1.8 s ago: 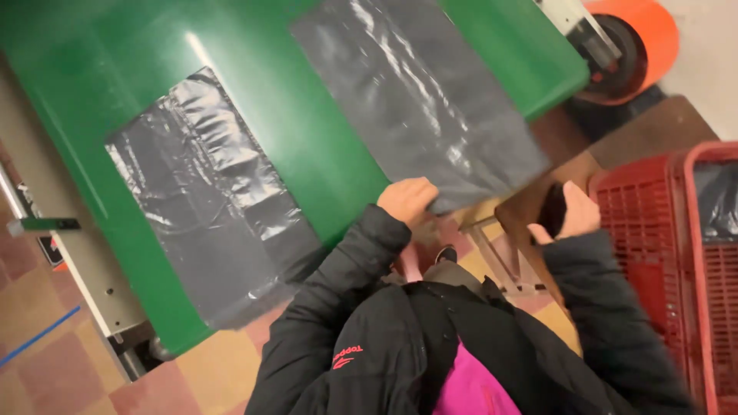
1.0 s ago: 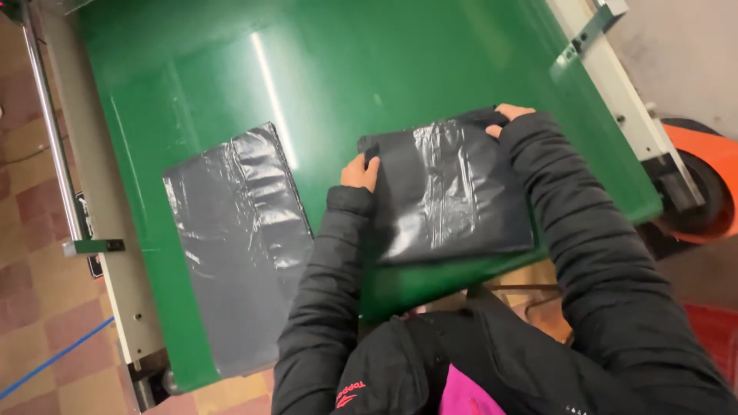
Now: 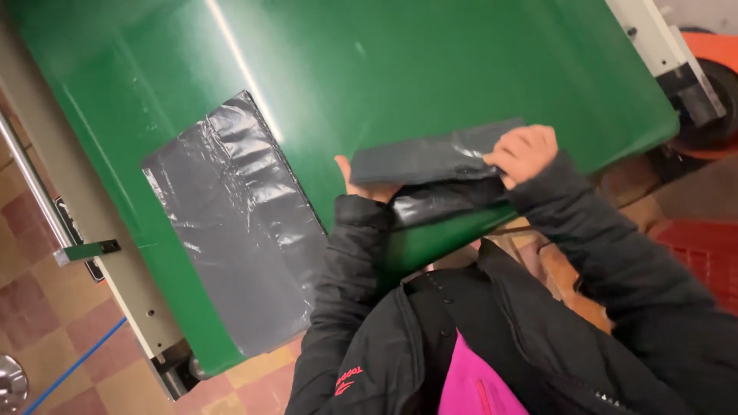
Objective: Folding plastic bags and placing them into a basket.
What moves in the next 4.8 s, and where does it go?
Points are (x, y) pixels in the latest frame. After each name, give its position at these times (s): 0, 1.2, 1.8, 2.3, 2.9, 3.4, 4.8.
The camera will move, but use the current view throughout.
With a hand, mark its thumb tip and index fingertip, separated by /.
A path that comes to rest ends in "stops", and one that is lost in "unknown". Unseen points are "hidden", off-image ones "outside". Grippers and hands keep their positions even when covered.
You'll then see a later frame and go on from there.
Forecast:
dark gray plastic bag: (438, 171) (466, 216) (486, 217) (479, 241) stops
dark gray plastic bag: (236, 221) (236, 221) (236, 221) (286, 191) (314, 212) (302, 206) (335, 185)
left hand: (337, 154)/(390, 142) (416, 177)/(420, 198) (406, 266)/(397, 261) (273, 314)/(278, 312) (213, 242)/(229, 231) (238, 205)/(221, 195) (322, 241)/(319, 234)
right hand: (498, 163)/(488, 154) (480, 233)/(463, 216) (537, 219)/(542, 211) (390, 261)/(386, 264) (397, 187)/(384, 172) (326, 145)/(329, 122) (340, 237)/(318, 224)

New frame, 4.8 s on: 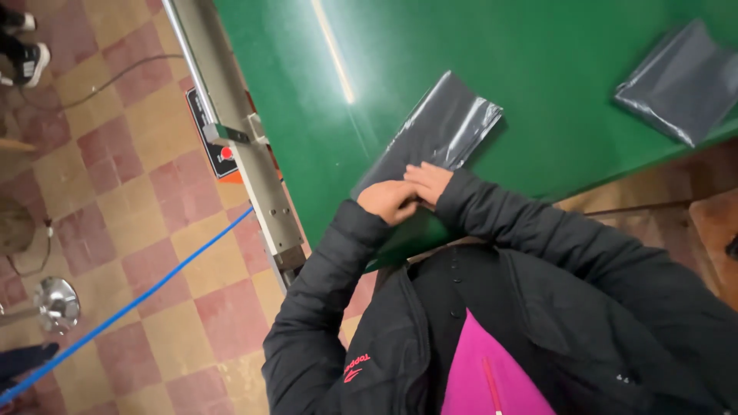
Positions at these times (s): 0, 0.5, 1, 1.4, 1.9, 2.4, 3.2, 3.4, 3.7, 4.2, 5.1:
dark gray plastic bag: (680, 83) (680, 83) (680, 83) (654, 40) hidden hidden hidden hidden hidden hidden hidden
dark gray plastic bag: (436, 136) (435, 143) (713, 65) (714, 45) outside outside outside outside outside outside hidden
dark gray plastic bag: hidden hidden hidden hidden hidden hidden hidden outside outside (542, 110) (504, 154)
left hand: (409, 197)/(407, 191) (406, 142)/(389, 140) (581, 82)/(569, 71) (607, 55)/(590, 55) (606, 83)/(605, 67) outside (658, 185)/(667, 168) (646, 206)/(654, 192) (570, 215)/(568, 186) (543, 198)/(547, 186) (428, 136)/(420, 136)
right hand: (427, 196)/(408, 179) (456, 150)/(455, 134) (646, 95)/(683, 80) (666, 66)/(701, 47) (643, 99)/(720, 43) outside outside (730, 215)/(726, 205) (687, 208)/(677, 204) (576, 242)/(567, 236) (546, 98)/(559, 73)

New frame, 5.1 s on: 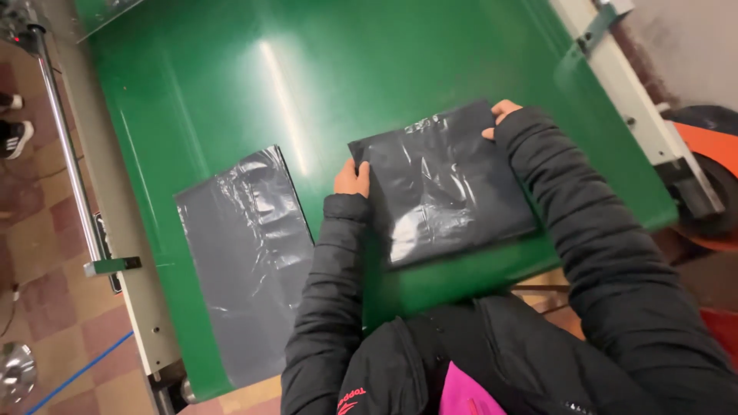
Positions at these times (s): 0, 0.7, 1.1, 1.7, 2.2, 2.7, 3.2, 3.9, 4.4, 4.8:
dark gray plastic bag: (444, 184) (444, 167) (469, 168) (488, 170) (477, 183) (484, 183) stops
dark gray plastic bag: (246, 265) (246, 265) (246, 265) (246, 265) (246, 265) (246, 265) (226, 248) (290, 187) (298, 181) (314, 228)
left hand: (367, 161)/(360, 161) (416, 164)/(434, 159) (366, 160)/(404, 161) (439, 223)/(435, 219) (441, 182)/(427, 184) (348, 240)/(337, 239) (227, 331)/(232, 329) (250, 171)/(246, 165) (273, 187)/(258, 174) (285, 202)/(303, 197)
right hand: (484, 131)/(495, 108) (469, 110)/(470, 101) (523, 186)/(519, 175) (457, 226)/(448, 203) (498, 205)/(495, 206) (470, 256)/(472, 248) (349, 312)/(347, 302) (384, 154)/(380, 150) (350, 139)/(355, 114) (348, 171)/(345, 166)

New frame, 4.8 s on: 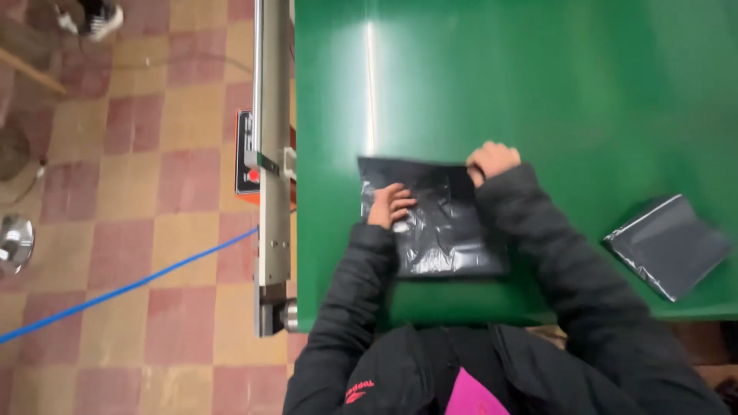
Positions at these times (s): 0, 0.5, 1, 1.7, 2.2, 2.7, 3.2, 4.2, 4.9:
dark gray plastic bag: (436, 219) (438, 219) (439, 233) (457, 241) (607, 211) (595, 199) (736, 349) outside hidden
left hand: (389, 186)/(403, 185) (372, 198)/(368, 179) (391, 263)/(390, 260) (444, 235)/(426, 224) (582, 192)/(567, 181) (592, 187)/(578, 163) (720, 341)/outside (580, 333)/(593, 319) (585, 341)/(594, 298)
right hand: (470, 169)/(470, 164) (493, 243)/(487, 234) (465, 278)/(455, 257) (466, 271)/(466, 259) (638, 222)/(688, 212) (628, 211)/(672, 199) (725, 353)/outside outside (665, 291)/(635, 285)

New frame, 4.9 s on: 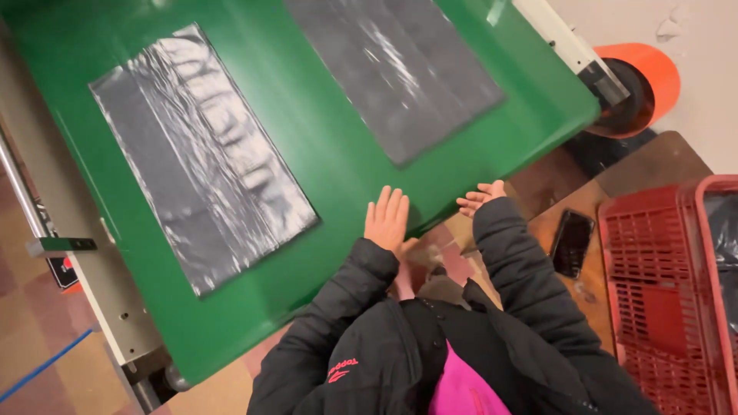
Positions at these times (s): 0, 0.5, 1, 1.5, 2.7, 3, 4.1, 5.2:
dark gray plastic bag: (392, 63) (368, 150) (328, 143) (322, 139) (357, 115) (354, 140) (304, 202) (304, 202)
dark gray plastic bag: (202, 159) (202, 159) (202, 159) (202, 159) (202, 159) (202, 159) (176, 198) (196, 206)
left hand: (415, 240)/(402, 195) (415, 240)/(415, 231) (270, 143)/(270, 136) (273, 136)/(262, 134) (348, 193)/(342, 192) (348, 150)/(358, 169) (149, 301)/(118, 299) (142, 237)/(132, 240)
right hand: (496, 179)/(478, 185) (492, 204)/(482, 194) (372, 92)/(371, 68) (344, 87)/(336, 58) (381, 170)/(376, 162) (382, 209)/(367, 201) (272, 256)/(244, 248) (217, 150)/(217, 122)

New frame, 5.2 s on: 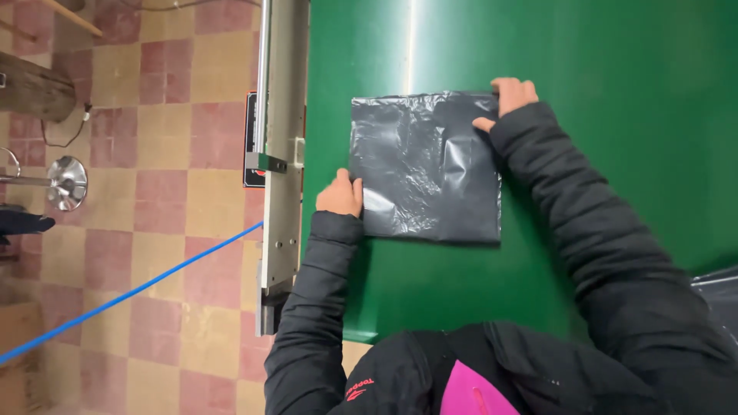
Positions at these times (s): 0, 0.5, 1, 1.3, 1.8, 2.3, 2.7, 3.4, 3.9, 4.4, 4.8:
dark gray plastic bag: (427, 168) (426, 180) (446, 169) (472, 180) (471, 193) (582, 179) (695, 179) (731, 287) outside outside hidden
left hand: (362, 180)/(351, 178) (347, 140)/(395, 146) (390, 206)/(377, 177) (419, 236)/(418, 229) (447, 193)/(433, 192) (571, 192)/(566, 181) (688, 152)/(663, 140) outside outside (680, 356)/(698, 351) (654, 352)/(664, 339)
right hand: (479, 117)/(498, 84) (472, 155)/(465, 139) (501, 196)/(496, 193) (446, 239)/(439, 225) (493, 209)/(496, 207) (613, 192)/(650, 179) outside outside outside outside outside

